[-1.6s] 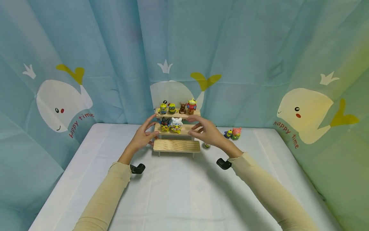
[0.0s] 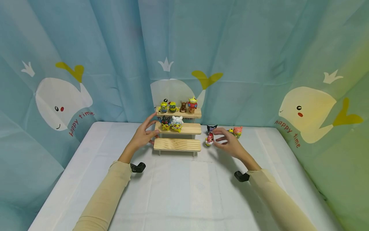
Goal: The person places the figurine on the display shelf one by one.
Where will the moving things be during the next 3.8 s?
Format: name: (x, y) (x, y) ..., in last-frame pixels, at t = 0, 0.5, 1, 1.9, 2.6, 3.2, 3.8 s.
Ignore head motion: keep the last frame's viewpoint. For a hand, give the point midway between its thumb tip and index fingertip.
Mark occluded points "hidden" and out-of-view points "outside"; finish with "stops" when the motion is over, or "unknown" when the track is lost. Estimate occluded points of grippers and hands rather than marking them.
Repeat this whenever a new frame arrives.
pink bear figurine on white cupcake base: (209, 140) (209, 140) (210, 139) (210, 140) (212, 139) (215, 138) (215, 134)

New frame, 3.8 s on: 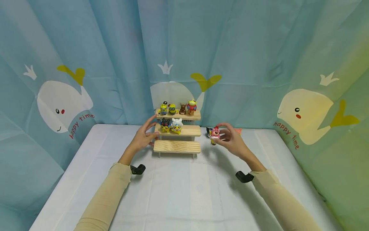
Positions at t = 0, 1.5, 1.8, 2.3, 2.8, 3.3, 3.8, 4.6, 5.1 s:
pink bear figurine on white cupcake base: (214, 135) (196, 124) (193, 124) stops
right hand: (222, 133) (203, 121) (200, 121) (199, 122) (199, 123) (199, 122) (203, 121) (241, 124) (249, 125)

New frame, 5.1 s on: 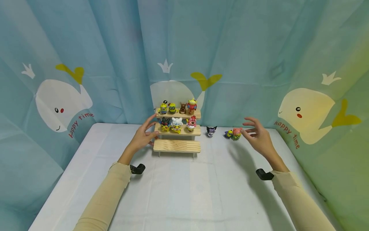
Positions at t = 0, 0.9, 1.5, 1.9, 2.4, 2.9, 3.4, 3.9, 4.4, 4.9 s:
green figurine with pink pig hood: (236, 133) (236, 133) (237, 133) (236, 133) (237, 134) (241, 135) (245, 134) (246, 136) (242, 138) (232, 138)
right hand: (250, 124) (247, 129) (244, 131) (244, 131) (244, 132) (247, 133) (252, 132) (255, 134) (250, 137) (240, 136)

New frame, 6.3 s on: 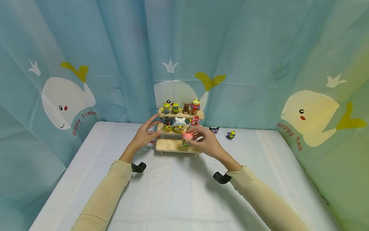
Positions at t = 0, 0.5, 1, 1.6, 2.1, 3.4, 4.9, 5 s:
green figurine with pink pig hood: (187, 139) (174, 141) (168, 141) stops
right hand: (193, 138) (179, 139) (174, 139) (173, 139) (173, 139) (188, 144) (241, 130) (241, 131)

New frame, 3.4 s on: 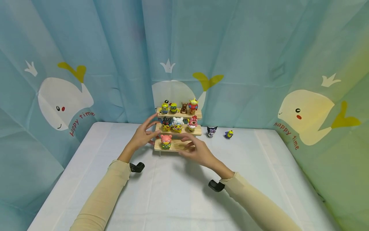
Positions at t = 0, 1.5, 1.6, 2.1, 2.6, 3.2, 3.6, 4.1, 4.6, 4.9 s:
small green alien figurine with purple cape: (229, 134) (229, 134) (229, 134) (229, 134) (229, 134) (229, 134) (233, 131) (237, 128) (233, 130) (224, 131)
right hand: (186, 144) (239, 130) (238, 130) (238, 132) (237, 133) (237, 133) (240, 129) (245, 126) (241, 128) (233, 130)

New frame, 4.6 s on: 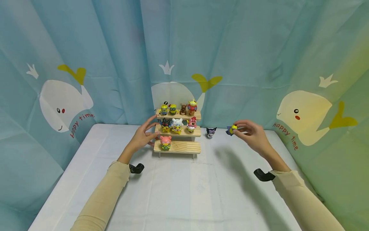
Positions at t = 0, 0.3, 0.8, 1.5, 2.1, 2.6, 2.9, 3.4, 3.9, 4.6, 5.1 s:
small green alien figurine with purple cape: (232, 130) (223, 132) (204, 136) (184, 141) (180, 143) stops
right hand: (240, 129) (232, 130) (212, 134) (192, 139) (186, 142) (186, 142) (187, 143) (187, 143) (204, 145) (227, 142) (228, 139)

